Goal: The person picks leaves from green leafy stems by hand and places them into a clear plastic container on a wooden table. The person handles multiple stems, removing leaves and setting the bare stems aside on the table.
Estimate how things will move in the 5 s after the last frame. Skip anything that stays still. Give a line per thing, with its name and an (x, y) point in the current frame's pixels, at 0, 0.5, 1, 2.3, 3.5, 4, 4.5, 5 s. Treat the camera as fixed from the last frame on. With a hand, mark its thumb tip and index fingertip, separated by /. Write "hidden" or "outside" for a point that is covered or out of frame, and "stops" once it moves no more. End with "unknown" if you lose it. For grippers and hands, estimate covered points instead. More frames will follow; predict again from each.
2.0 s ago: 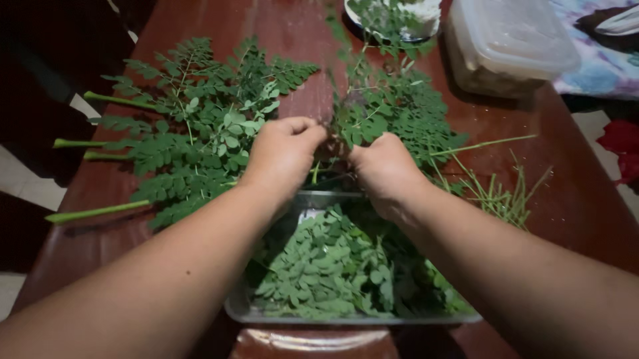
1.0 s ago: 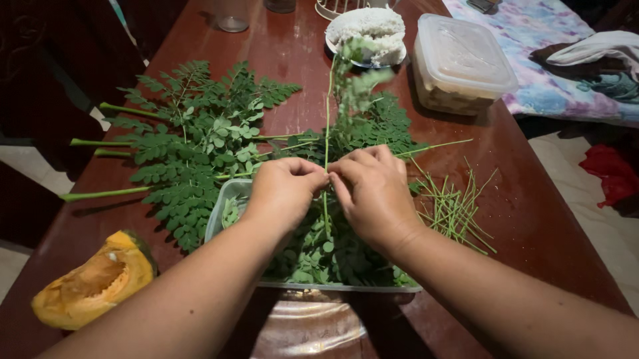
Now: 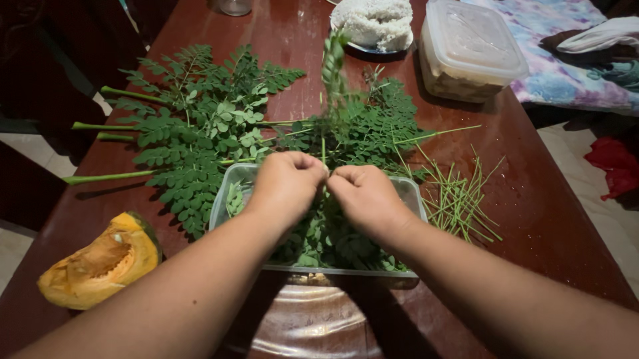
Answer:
leafy moringa sprig: (324, 140) (326, 135) (344, 141) (320, 158) (319, 168) (327, 161) (324, 162) (324, 156)
left hand: (323, 170)/(325, 174) (323, 164)/(321, 165) (329, 172)/(327, 171) (323, 145)/(324, 149) (322, 149)/(326, 157) (329, 151)/(331, 158) (330, 135)/(332, 143) (331, 118)/(332, 132)
right hand: (329, 179)/(333, 198) (356, 186)/(358, 172) (357, 146)/(360, 120) (323, 159)/(321, 173) (330, 155)/(341, 161) (348, 134)/(350, 132) (340, 141)/(343, 128) (340, 129)/(340, 119)

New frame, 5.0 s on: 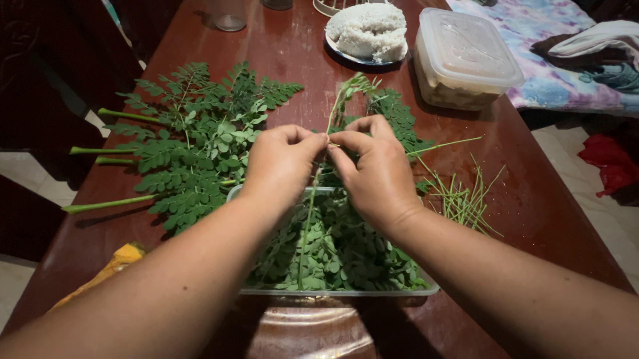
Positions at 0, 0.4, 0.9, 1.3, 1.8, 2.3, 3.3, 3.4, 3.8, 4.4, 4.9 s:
leafy moringa sprig: (316, 175) (301, 200) (296, 205) (294, 204) (309, 210) (328, 206) (321, 204) (319, 204) (308, 207) (281, 233) (287, 232)
left hand: (322, 136)/(323, 150) (313, 148)/(320, 161) (298, 154)/(302, 161) (308, 152)/(313, 162) (327, 160)/(329, 174) (330, 158)/(332, 167) (323, 167)/(318, 176) (325, 171)/(318, 175) (317, 182)/(310, 182) (304, 176)/(309, 182) (301, 168)/(301, 168)
right hand: (331, 147)/(331, 137) (322, 154)/(328, 157) (317, 198)/(326, 198) (334, 164)/(342, 146) (345, 155)/(349, 149) (335, 165)/(342, 161) (344, 162)/(340, 149) (337, 166)/(322, 141) (323, 181)/(325, 175) (309, 184)/(316, 176) (309, 172)/(311, 169)

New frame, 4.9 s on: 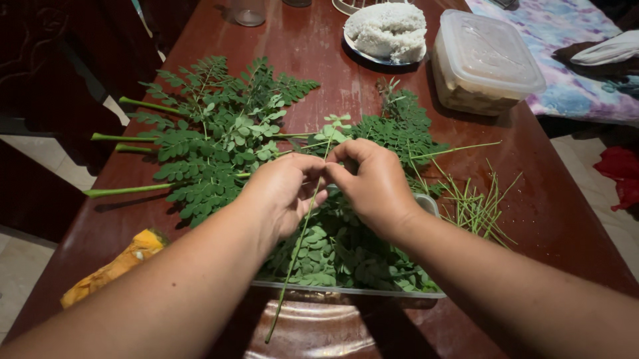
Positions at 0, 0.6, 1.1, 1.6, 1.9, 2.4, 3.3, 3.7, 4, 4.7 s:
leafy moringa sprig: (305, 224) (307, 222) (297, 225) (298, 223) (300, 231) (355, 174) (471, 229) hidden hidden hidden
long moringa branch: (300, 170) (300, 170) (300, 170) (300, 170) (300, 170) (300, 170) (300, 170) (300, 170) (300, 170) (316, 170)
left hand: (322, 163)/(322, 162) (327, 163)/(331, 168) (333, 156)/(335, 165) (335, 153)/(335, 160) (306, 142)/(309, 149) (338, 119)/(343, 114) (448, 153)/(442, 170) (397, 147)/(404, 155) (352, 142)/(352, 148) (327, 180)/(322, 176)
right hand: (330, 167)/(333, 164) (350, 147)/(349, 150) (344, 164)/(346, 155) (353, 157)/(347, 164) (356, 210)/(356, 204) (360, 183)/(359, 197) (471, 201)/(513, 183) (431, 189)/(430, 169) (399, 184)/(392, 170) (361, 184)/(355, 169)

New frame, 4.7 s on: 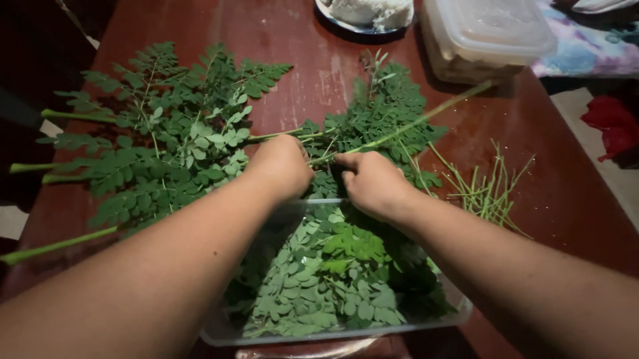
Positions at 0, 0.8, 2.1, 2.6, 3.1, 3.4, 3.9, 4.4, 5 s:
leafy moringa sprig: hidden (323, 63) (286, 89) (312, 91) (320, 133) (322, 143) (318, 139) (323, 179) (309, 228)
long moringa branch: (295, 167) (286, 151) (273, 177) stops
left hand: (308, 175)/(303, 171) (299, 126)/(307, 137) (307, 138)/(315, 149) (292, 134)/(310, 135) (311, 147)/(316, 150) (314, 143)/(315, 140) (317, 151)/(324, 154) (316, 181)/(319, 195) (324, 187)/(330, 197)
right hand: (347, 176)/(338, 158) (332, 134)/(333, 124) (321, 153)/(327, 154) (319, 160)/(304, 129) (322, 159)/(327, 153) (324, 162)/(332, 159) (344, 152)/(349, 147) (354, 159)/(357, 133) (340, 198)/(343, 185)

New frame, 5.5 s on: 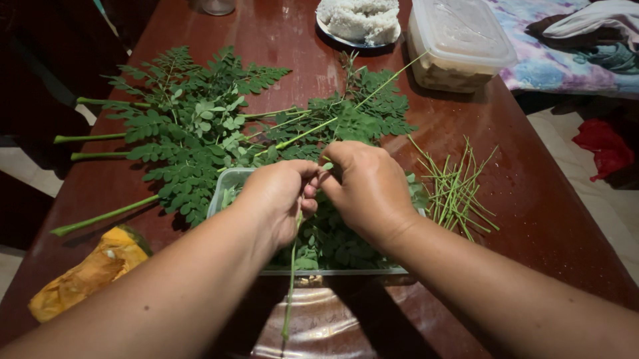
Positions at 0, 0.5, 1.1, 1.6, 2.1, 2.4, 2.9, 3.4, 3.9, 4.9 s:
leafy moringa sprig: (300, 214) (303, 201) (308, 186) (307, 181) (291, 182) (291, 184) (297, 182) (308, 178) (308, 178) (306, 190)
left hand: (315, 167)/(318, 175) (318, 154)/(320, 161) (324, 147)/(329, 152) (321, 145)/(325, 154) (308, 142)/(307, 155) (308, 143)/(308, 154) (318, 138)/(316, 153) (325, 120)/(314, 132) (326, 116)/(319, 137) (325, 128)/(330, 135)
right hand: (322, 175)/(330, 165) (327, 158)/(331, 151) (325, 154)/(338, 156) (322, 152)/(333, 153) (333, 146)/(338, 138) (328, 156)/(335, 148) (340, 135)/(335, 141) (337, 121)/(327, 133) (341, 125)/(332, 134) (338, 129)/(342, 123)

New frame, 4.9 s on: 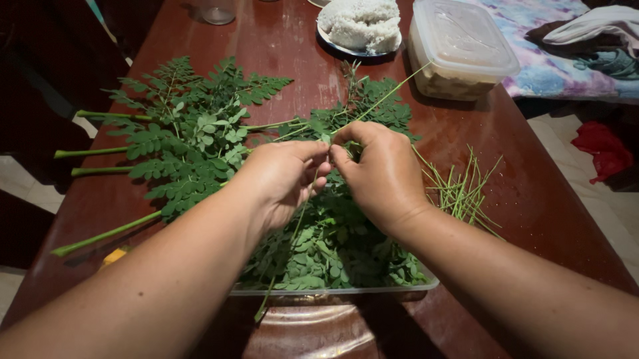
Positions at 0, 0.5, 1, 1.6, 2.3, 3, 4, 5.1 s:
leafy moringa sprig: (305, 207) (311, 207) (315, 203) (324, 209) (301, 210) (311, 190) (309, 190) (292, 205)
left hand: (323, 144)/(328, 152) (323, 149)/(324, 152) (323, 150)/(324, 154) (324, 164)/(323, 168) (311, 184)/(306, 193) (310, 163)/(301, 176) (318, 156)/(317, 167) (301, 133)/(309, 146)
right hand: (335, 147)/(339, 140) (333, 144)/(341, 141) (332, 147)/(336, 142) (329, 153)/(326, 163) (347, 164)/(351, 170) (345, 172)/(343, 166) (329, 160)/(328, 161) (304, 156)/(306, 144)

